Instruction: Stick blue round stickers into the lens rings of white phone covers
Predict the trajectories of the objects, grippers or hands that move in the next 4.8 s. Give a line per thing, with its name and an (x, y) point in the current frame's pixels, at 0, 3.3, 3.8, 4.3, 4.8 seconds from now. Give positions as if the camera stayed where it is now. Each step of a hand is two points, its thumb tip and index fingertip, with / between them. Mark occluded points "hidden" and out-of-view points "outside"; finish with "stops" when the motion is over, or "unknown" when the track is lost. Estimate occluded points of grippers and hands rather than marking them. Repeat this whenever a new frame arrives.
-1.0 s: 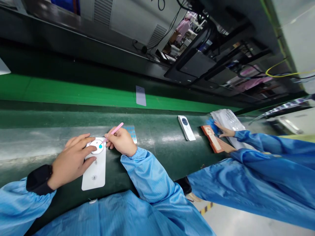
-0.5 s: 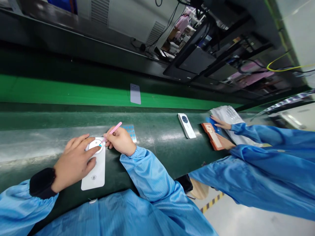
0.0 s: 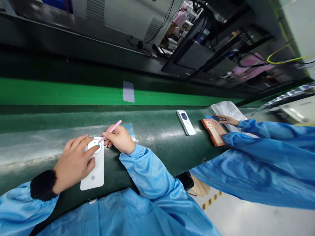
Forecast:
pink tweezers: (111, 130) (106, 127) (105, 126) (104, 129) (116, 122)
white phone cover: (93, 165) hidden hidden (10, 79) (10, 79)
white phone cover: (128, 92) (128, 92) (128, 92) (77, 80) (81, 119)
right hand: (92, 131)/(103, 135) (95, 128)/(101, 132) (80, 116)/(97, 128) (94, 130)/(100, 133) (103, 119)/(111, 123)

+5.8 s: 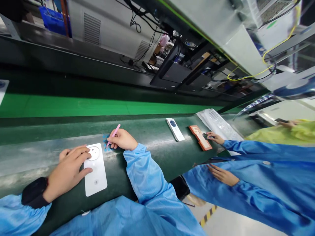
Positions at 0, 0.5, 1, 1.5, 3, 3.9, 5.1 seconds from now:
blue round sticker: (105, 149) (106, 152) (102, 155) stops
left hand: (88, 165)/(89, 160) (91, 169)/(92, 161) (92, 171)/(96, 163) (92, 171)/(96, 163) (89, 168)/(98, 156) (91, 165)/(96, 155) (90, 163)/(96, 156)
right hand: (104, 140)/(108, 141) (101, 139)/(113, 142) (96, 143)/(106, 145) (95, 143)/(106, 145) (93, 144)/(103, 143) (92, 141)/(102, 141) (92, 139)/(102, 140)

